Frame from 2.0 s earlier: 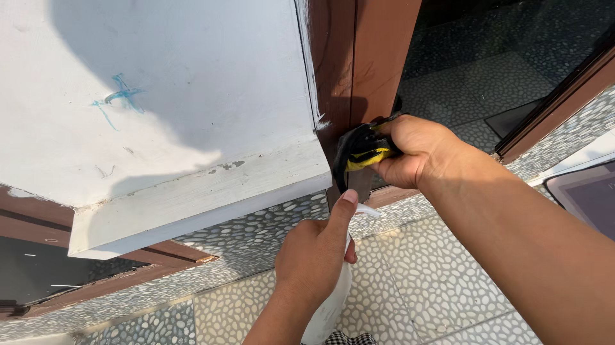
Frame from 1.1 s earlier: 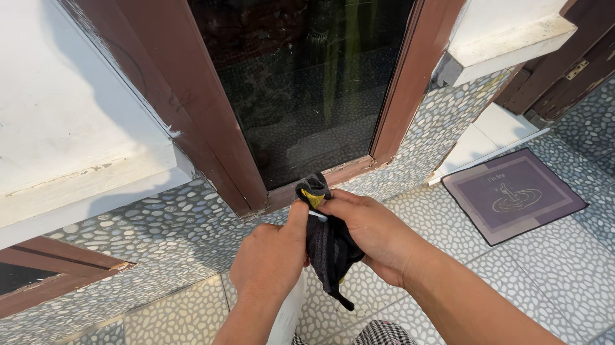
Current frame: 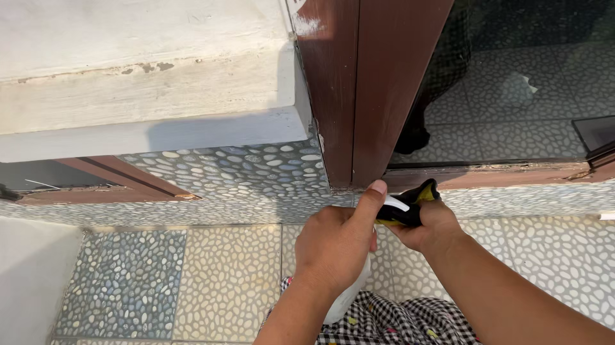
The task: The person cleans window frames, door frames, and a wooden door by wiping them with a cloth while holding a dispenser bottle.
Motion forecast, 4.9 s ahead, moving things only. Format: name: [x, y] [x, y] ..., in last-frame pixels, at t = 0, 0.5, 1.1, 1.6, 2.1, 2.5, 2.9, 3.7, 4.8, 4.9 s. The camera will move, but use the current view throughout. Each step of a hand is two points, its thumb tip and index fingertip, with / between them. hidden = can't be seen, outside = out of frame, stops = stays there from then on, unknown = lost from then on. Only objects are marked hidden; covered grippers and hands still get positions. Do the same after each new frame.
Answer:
gray and yellow cloth: [404, 208] [465, 168] [379, 172] [550, 156] [531, 143] [277, 174] outside outside outside outside
clear pump dispenser bottle: [352, 283] [359, 257] [390, 257] [419, 245] [528, 287] outside outside outside outside outside
left hand: [376, 187]/[367, 257] [375, 169]/[372, 234] [386, 168]/[395, 233] [426, 149]/[424, 219] [466, 130]/[503, 232] [108, 248]/[269, 341] outside outside outside outside
right hand: [423, 199]/[407, 196] [501, 161]/[477, 156] [407, 166]/[395, 163] [578, 148]/[562, 135] [552, 107]/[518, 114] [322, 130]/[258, 86] outside outside outside outside

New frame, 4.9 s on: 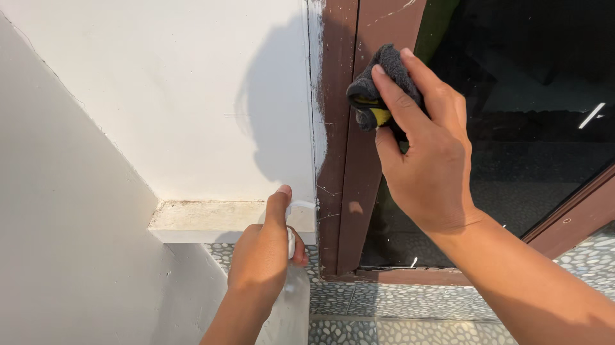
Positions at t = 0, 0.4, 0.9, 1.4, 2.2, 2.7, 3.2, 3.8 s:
gray and yellow cloth: [381, 91] [371, 113] [414, 58] [366, 206] [345, 204] [372, 137] [402, 263] [540, 293]
clear pump dispenser bottle: [293, 297] [281, 300] [298, 290] [297, 293] [286, 300] [312, 290] [315, 296] [436, 329]
left hand: [281, 187]/[296, 262] [282, 192]/[292, 267] [296, 189]/[306, 263] [294, 196]/[305, 265] [286, 200]/[298, 268] [310, 194]/[317, 264] [320, 195]/[326, 267] [507, 225]/[461, 280]
right hand: [387, 128]/[377, 78] [379, 148]/[344, 128] [428, 101]/[393, 67] [382, 224]/[355, 209] [359, 232]/[335, 216] [379, 151]/[353, 132] [405, 268]/[393, 247] [575, 274]/[529, 260]

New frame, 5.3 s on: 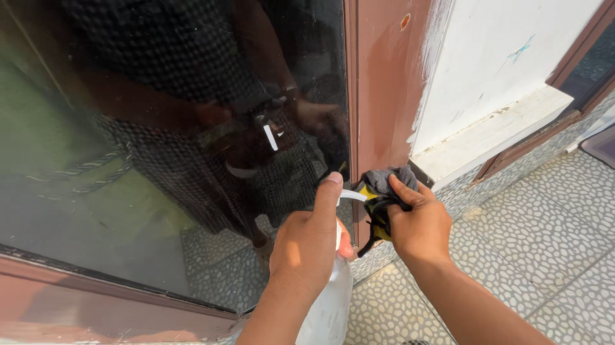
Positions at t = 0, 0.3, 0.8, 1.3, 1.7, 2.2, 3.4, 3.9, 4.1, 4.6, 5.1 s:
gray and yellow cloth: [384, 199] [406, 99] [387, 217] [410, 151] [385, 186] [417, 143] [358, 167] [381, 212] [383, 212] [375, 167] [362, 233]
clear pump dispenser bottle: [332, 292] [320, 286] [301, 276] [309, 277] [308, 279] [315, 285] [317, 303] [327, 298] [329, 302] [328, 304] [307, 325]
left hand: [331, 177]/[343, 257] [323, 183]/[327, 259] [310, 179]/[309, 254] [323, 183]/[316, 254] [316, 186]/[316, 258] [322, 191]/[321, 262] [311, 219]/[322, 281] [332, 219]/[337, 273] [331, 224]/[337, 279] [326, 224]/[332, 280] [307, 239]/[317, 299]
right hand: [385, 204]/[385, 171] [393, 147]/[404, 78] [396, 213]/[392, 194] [404, 152]/[436, 129] [392, 171]/[410, 158] [371, 168]/[405, 140] [348, 185]/[368, 159] [381, 206]/[368, 207] [384, 198]/[367, 193] [336, 189]/[368, 158] [391, 206]/[364, 203]

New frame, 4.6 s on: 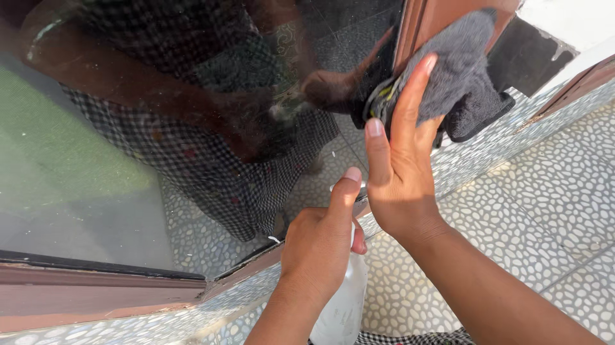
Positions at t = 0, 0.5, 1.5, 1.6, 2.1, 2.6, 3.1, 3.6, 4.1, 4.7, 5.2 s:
gray and yellow cloth: [447, 81] [387, 194] [474, 94] [463, 132] outside outside outside [402, 266] [376, 183] [289, 229] [315, 227]
clear pump dispenser bottle: [348, 287] [315, 316] outside outside outside outside outside outside outside outside outside
left hand: [352, 174]/[354, 253] [322, 194]/[331, 278] [285, 188]/[345, 309] [287, 171]/[369, 280] [279, 233]/[368, 273] outside outside [327, 281]/outside [328, 236]/[344, 304] [238, 294]/outside [216, 308]/outside
right hand: [372, 121]/[437, 65] [430, 161]/[394, 156] outside [556, 57]/[491, 65] outside/[350, 247] [383, 334]/[297, 305] outside/[290, 324] [429, 248]/[402, 234] [408, 156]/[396, 148] [303, 210]/[294, 208] [329, 203]/[326, 201]

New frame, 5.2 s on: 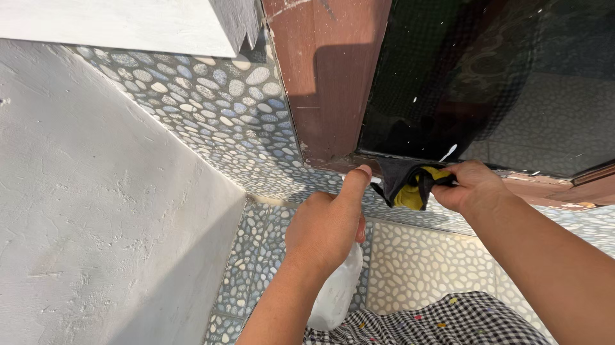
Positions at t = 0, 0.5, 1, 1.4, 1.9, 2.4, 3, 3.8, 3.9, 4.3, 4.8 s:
gray and yellow cloth: [411, 182] [421, 271] [439, 141] [574, 285] [441, 155] outside [387, 29] [375, 123] [364, 120] [373, 181] [384, 228]
clear pump dispenser bottle: [338, 280] [329, 306] [325, 318] outside [292, 299] [263, 271] [325, 235] [327, 231] [328, 231] [336, 243] [331, 294]
left hand: [365, 169]/[360, 240] [370, 133]/[356, 243] [213, 1]/[280, 112] outside/[470, 100] [340, 56]/[370, 174] [236, 51]/[271, 172] [277, 116]/[303, 129] [287, 135]/[326, 185] [291, 133]/[333, 166] [280, 125]/[321, 185] [267, 143]/[318, 203]
right hand: [447, 169]/[439, 166] [460, 224]/[446, 235] outside/[525, 113] unknown

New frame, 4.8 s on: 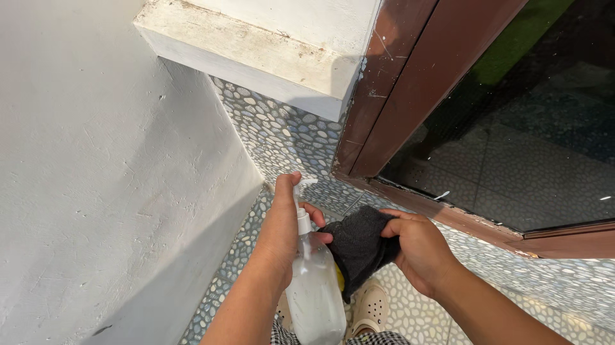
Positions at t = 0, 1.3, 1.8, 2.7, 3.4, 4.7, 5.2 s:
gray and yellow cloth: [360, 244] [365, 146] [377, 79] hidden hidden [563, 279] outside
clear pump dispenser bottle: [312, 280] [324, 245] [356, 229] hidden outside [479, 283] outside
left hand: [294, 164]/[318, 216] [304, 153]/[326, 198] [353, 117]/[369, 179] unknown
right hand: [382, 229]/[365, 219] [378, 187]/[369, 181] [389, 139]/[376, 129] unknown

